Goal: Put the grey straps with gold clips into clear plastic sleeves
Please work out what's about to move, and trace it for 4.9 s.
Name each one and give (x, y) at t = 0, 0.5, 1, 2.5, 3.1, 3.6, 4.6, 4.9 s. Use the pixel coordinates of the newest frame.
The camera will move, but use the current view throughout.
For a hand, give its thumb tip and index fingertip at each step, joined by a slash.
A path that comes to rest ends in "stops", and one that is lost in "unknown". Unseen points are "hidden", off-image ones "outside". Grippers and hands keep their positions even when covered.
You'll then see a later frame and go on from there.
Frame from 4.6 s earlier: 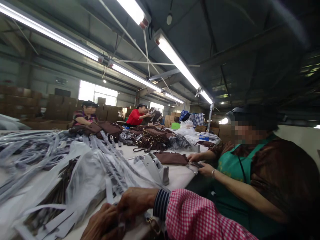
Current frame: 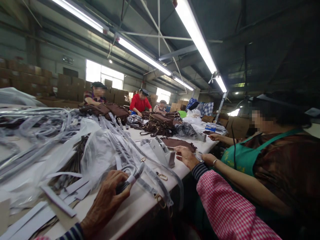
grey sleeved strap with gold clips: (127, 179) (124, 173) (122, 171) (134, 200) (99, 118) hidden hidden hidden
white paper strip: (131, 179) (127, 171) (127, 168) hidden hidden hidden hidden hidden
left hand: (131, 184)/(128, 187) (128, 173)/(125, 182) (128, 171)/(125, 176) (133, 187)/(129, 196) (122, 182)/(118, 186) outside (76, 219)/(81, 213) (129, 159)/(132, 167)
right hand: (174, 146)/(173, 148) (174, 155)/(177, 160) (129, 167)/(134, 173) (141, 200)/(139, 196) (100, 114)/(102, 113) (77, 211)/(71, 216) (128, 170)/(129, 168) (132, 157)/(137, 160)

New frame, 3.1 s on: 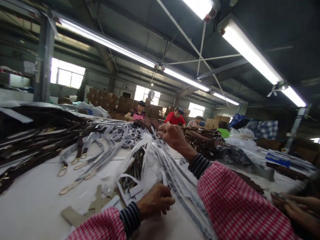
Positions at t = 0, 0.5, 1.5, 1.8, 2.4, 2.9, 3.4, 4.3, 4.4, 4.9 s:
grey sleeved strap with gold clips: (179, 187) (179, 187) (184, 190) (198, 190) (189, 200) outside hidden hidden hidden outside
left hand: (175, 204)/(170, 207) outside (147, 228)/(145, 222) (182, 179)/(182, 189) (174, 158)/(177, 164) (267, 166)/(275, 176) unknown
right hand: (158, 131)/(159, 130) (141, 217)/(138, 220) (173, 190)/(175, 188) (184, 178)/(188, 183) unknown

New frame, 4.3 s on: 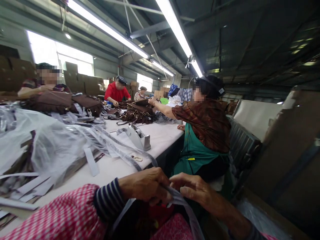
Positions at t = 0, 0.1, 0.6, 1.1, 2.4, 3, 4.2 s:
grey sleeved strap with gold clips: (175, 197) (168, 194) (160, 172) (149, 182) (127, 165) (120, 178) (108, 150)
left hand: (172, 201)/(164, 204) (166, 197)/(159, 198) (130, 181)/(121, 185) (130, 188)/(119, 195) (123, 166)/(117, 172) (127, 163)/(127, 194) unknown
right hand: (178, 191)/(169, 191) (171, 189)/(168, 205) (190, 163)/(198, 172) (168, 183)/(162, 177) (128, 156)/(137, 164) (130, 165)/(138, 170) (115, 147)/(115, 142)

